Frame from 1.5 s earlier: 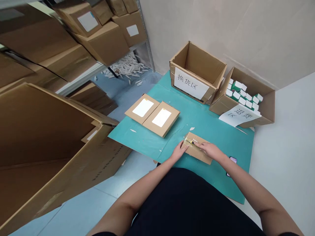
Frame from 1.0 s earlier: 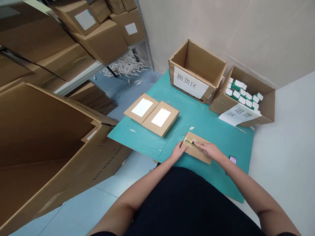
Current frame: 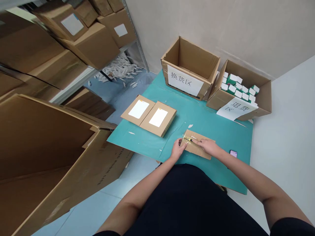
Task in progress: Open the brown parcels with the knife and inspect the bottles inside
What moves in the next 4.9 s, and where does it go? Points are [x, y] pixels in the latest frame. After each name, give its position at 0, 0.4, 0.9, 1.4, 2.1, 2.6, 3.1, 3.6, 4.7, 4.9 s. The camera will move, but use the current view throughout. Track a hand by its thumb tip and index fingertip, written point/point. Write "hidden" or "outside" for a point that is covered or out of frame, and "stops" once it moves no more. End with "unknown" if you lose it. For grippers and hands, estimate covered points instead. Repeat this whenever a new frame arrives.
yellow and black utility knife: [193, 140] [193, 141] [196, 143] [210, 149] [221, 157] [226, 158] [218, 160] stops
left hand: [186, 143]/[183, 139] [186, 143]/[183, 140] [186, 143]/[183, 140] [186, 143]/[182, 140] [185, 142]/[181, 140] [185, 143]/[180, 135] [189, 144]/[193, 136] [191, 143]/[197, 134] stops
right hand: [202, 145]/[192, 141] [201, 145]/[193, 140] [205, 146]/[195, 142] [219, 152]/[207, 148] [234, 163]/[219, 154] [228, 164]/[226, 155] [217, 165]/[218, 157] [216, 162]/[216, 154] stops

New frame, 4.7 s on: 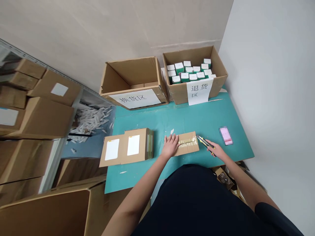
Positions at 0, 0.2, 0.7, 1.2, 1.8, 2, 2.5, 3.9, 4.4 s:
yellow and black utility knife: [207, 144] [207, 145] [209, 150] [208, 153] [207, 146] [207, 147] [206, 146] [207, 154] [207, 150]
right hand: [207, 147]/[205, 139] [207, 149]/[205, 141] [210, 153]/[207, 144] [209, 157]/[207, 148] [207, 149]/[206, 142] [207, 150]/[206, 142] [207, 149]/[206, 142] [209, 160]/[207, 151] [208, 154]/[207, 146]

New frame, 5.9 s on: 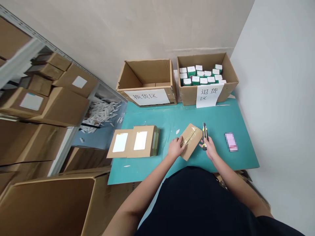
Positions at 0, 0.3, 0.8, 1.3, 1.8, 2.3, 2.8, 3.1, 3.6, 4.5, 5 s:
small brown taped parcel: [190, 141] [193, 143] [195, 143] [191, 148] stops
yellow and black utility knife: [205, 136] [197, 126] [215, 150] [207, 134] [216, 147] [215, 150] [216, 150] [216, 149] [216, 152] [217, 155] [217, 157]
left hand: [185, 144]/[183, 137] [188, 150]/[188, 145] [185, 135]/[186, 128] [182, 152]/[178, 142] [188, 148]/[189, 138] [187, 148]/[190, 137] [187, 148]/[190, 139] [187, 147]/[189, 140] [188, 147]/[189, 141] [192, 152]/[189, 140] [192, 152]/[190, 140]
right hand: [204, 138]/[204, 137] [196, 127]/[197, 127] [214, 149]/[214, 149] [207, 136]/[208, 135] [215, 149]/[215, 147] [215, 153]/[214, 149] [216, 154]/[215, 146] [216, 153]/[215, 145] [216, 156]/[215, 147] [217, 159]/[215, 151] [219, 162]/[216, 154]

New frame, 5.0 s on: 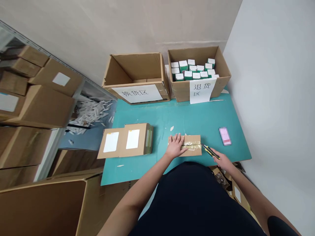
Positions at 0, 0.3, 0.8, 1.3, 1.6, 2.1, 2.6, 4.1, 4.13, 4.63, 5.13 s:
small brown taped parcel: [185, 146] [185, 145] [185, 146] [185, 145] [185, 146] [185, 146] hidden [186, 145] [186, 145] [185, 147] [184, 137]
yellow and black utility knife: [211, 152] [213, 155] [211, 150] [210, 150] [210, 151] [212, 150] [211, 156] [214, 137] stops
left hand: [187, 148]/[184, 137] [187, 148]/[184, 136] [185, 156]/[184, 139] stops

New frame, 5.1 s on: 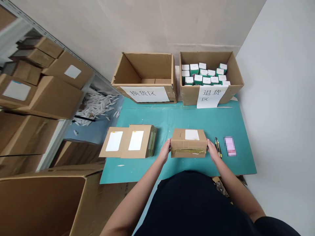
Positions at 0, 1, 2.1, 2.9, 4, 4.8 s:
yellow and black utility knife: [218, 147] [218, 147] [218, 146] [204, 141] [187, 146] [186, 147]
left hand: [169, 139]/[175, 139] [171, 139]/[174, 139] [177, 150]/[173, 148] [179, 151]/[177, 147] stops

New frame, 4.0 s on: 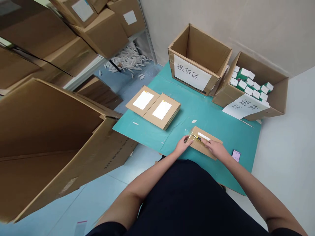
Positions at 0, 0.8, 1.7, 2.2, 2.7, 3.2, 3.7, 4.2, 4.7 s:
yellow and black utility knife: [201, 140] [200, 140] [205, 143] [212, 147] [221, 153] [226, 156] [227, 160] [230, 164] [225, 163]
left hand: [192, 141]/[190, 137] [192, 141]/[189, 137] [191, 140]/[189, 137] [191, 140]/[189, 137] [191, 140]/[188, 137] [191, 140]/[188, 137] [191, 141]/[189, 137] [190, 141]/[188, 136] [197, 147]/[200, 136]
right hand: [206, 146]/[200, 139] [208, 146]/[200, 140] [213, 149]/[204, 142] [220, 153]/[210, 146] [232, 160]/[219, 151] [238, 165]/[224, 155] [240, 168]/[226, 159] [239, 175]/[229, 164] [226, 167]/[226, 161]

